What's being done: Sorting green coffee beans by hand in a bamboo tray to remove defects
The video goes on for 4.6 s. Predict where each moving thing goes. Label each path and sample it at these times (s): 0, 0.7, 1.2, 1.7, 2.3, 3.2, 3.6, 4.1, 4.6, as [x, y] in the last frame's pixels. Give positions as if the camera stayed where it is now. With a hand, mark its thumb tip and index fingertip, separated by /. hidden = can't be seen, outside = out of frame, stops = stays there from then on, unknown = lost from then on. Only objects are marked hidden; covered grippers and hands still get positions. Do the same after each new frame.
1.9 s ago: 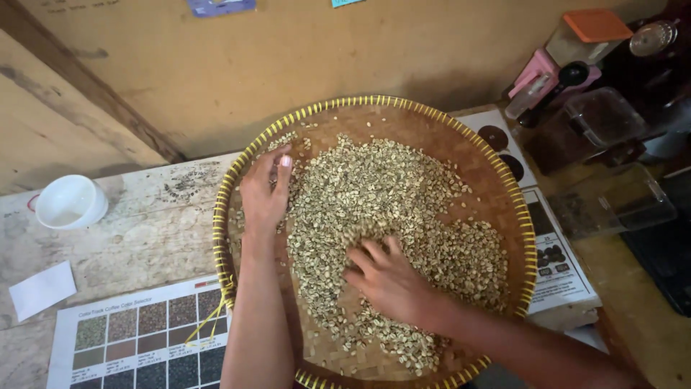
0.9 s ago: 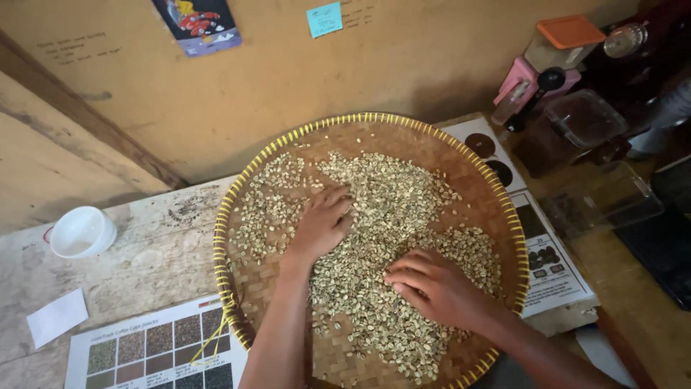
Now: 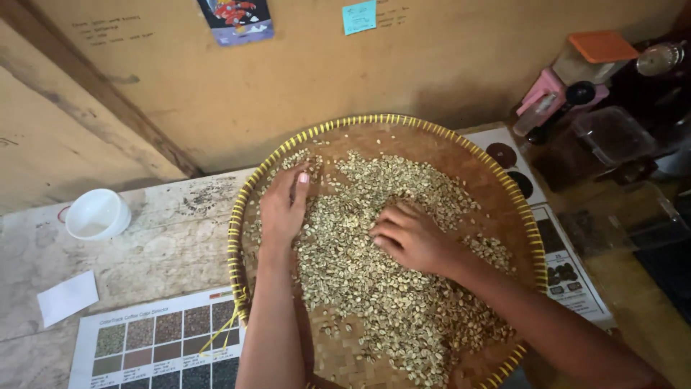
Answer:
right hand: [377, 237]/[376, 234] [391, 302]/[382, 306] [379, 319]/[374, 312] [394, 311]/[383, 312] [393, 308]/[392, 308] [379, 309]/[378, 303] [381, 308]/[375, 298] [395, 301]/[393, 308] [413, 288]/[409, 305]

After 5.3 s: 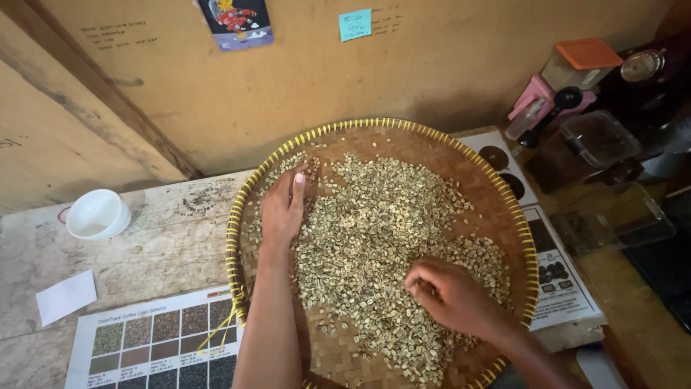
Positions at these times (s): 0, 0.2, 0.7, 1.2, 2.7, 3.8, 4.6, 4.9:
left hand: [299, 179]/[307, 165] [299, 180]/[306, 165] [299, 176]/[307, 168] [298, 176]/[308, 166] [298, 180]/[306, 165] [273, 173]/[281, 161] [284, 176]/[285, 162] [285, 173]/[287, 159]
right hand: [416, 288]/[411, 293] [419, 283]/[406, 275] [391, 265]/[392, 268] [390, 266]/[386, 267] [370, 294]/[367, 264] [384, 242]/[382, 228] [347, 228]/[345, 229] [338, 226]/[342, 226]

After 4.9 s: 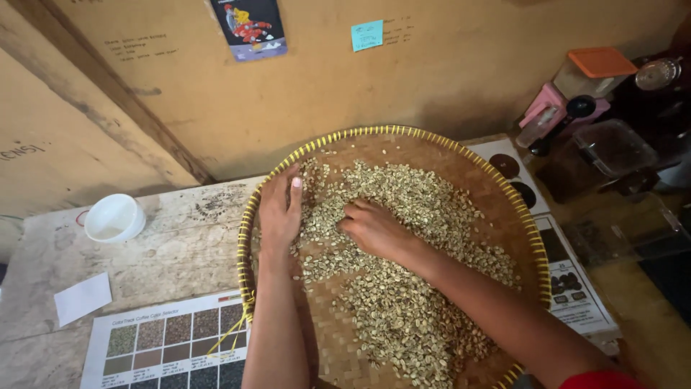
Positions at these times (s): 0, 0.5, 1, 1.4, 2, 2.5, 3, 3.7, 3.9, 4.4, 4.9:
left hand: [296, 179]/[299, 165] [296, 177]/[297, 165] [295, 177]/[298, 165] [296, 180]/[297, 166] [300, 182]/[302, 168] [297, 185]/[298, 171] [292, 185]/[295, 171] [263, 179]/[266, 163] [272, 180]/[275, 166] [290, 183]/[293, 170] [306, 188]/[307, 175]
right hand: [347, 232]/[351, 233] [351, 229]/[352, 228] [350, 233]/[350, 230] [341, 230]/[344, 229] [504, 242]/[500, 235] [627, 217]/[625, 211] [359, 366]/[335, 332] [280, 269]/[278, 241] [304, 212]/[307, 185] [411, 243]/[409, 220] [404, 288]/[394, 260]

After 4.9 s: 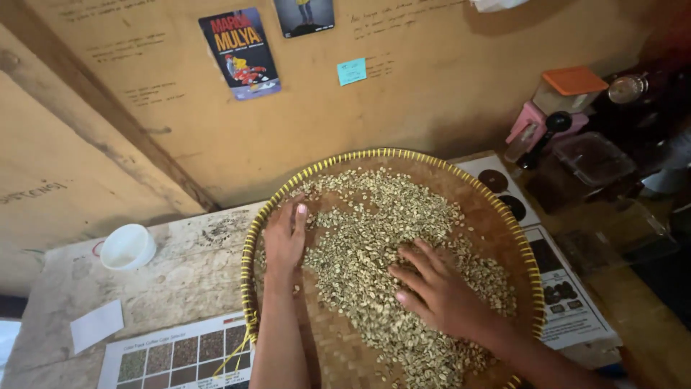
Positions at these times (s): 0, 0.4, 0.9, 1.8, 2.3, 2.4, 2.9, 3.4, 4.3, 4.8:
left hand: [301, 208]/[303, 197] [299, 210]/[301, 195] [351, 217]/[349, 197] [355, 224]/[353, 214] [338, 217]/[336, 209] stops
right hand: [398, 300]/[387, 273] [403, 321]/[389, 287] [416, 339]/[397, 319] [421, 281]/[411, 255] [394, 276]/[389, 276] [390, 265]/[388, 270] [377, 262]/[373, 264] [375, 259]/[378, 261] [371, 272]/[376, 277] [382, 274]/[376, 271]

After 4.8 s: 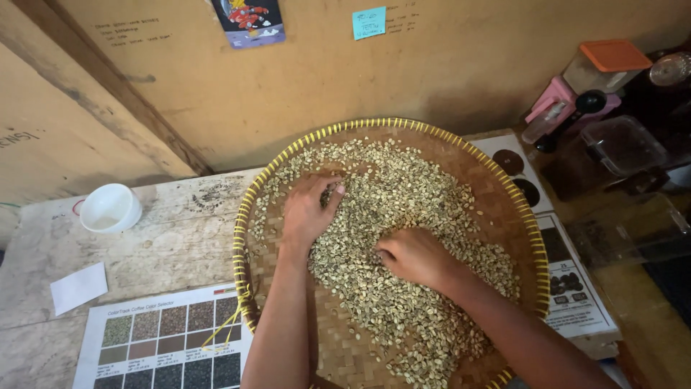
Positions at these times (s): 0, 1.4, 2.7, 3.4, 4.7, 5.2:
right hand: [385, 255]/[378, 252] [373, 237]/[366, 230] [419, 254]/[412, 238] [393, 270]/[380, 259] [340, 275]/[345, 273] [344, 259]/[344, 268]

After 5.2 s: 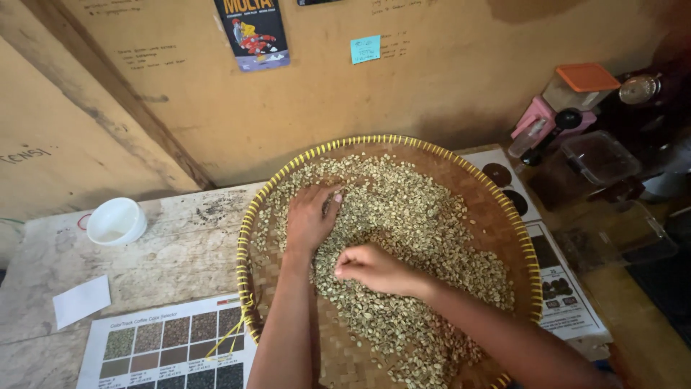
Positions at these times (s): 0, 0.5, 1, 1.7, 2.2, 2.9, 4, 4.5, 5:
pile of green coffee beans: [393, 258] [393, 258] [393, 258] [393, 251] [390, 246] [389, 238] stops
left hand: [340, 198]/[341, 189] [339, 199]/[343, 189] [339, 201]/[340, 191] [312, 191]/[313, 179] [308, 186]/[309, 176] [290, 186]/[291, 175] [296, 185]/[298, 174] stops
right hand: [342, 268]/[343, 277] [425, 292]/[428, 301] [628, 221]/[603, 220] [343, 335]/[320, 312] [398, 388]/[369, 363] [394, 338]/[371, 319] [398, 312]/[402, 324] [402, 333]/[408, 342] [429, 366]/[409, 361]

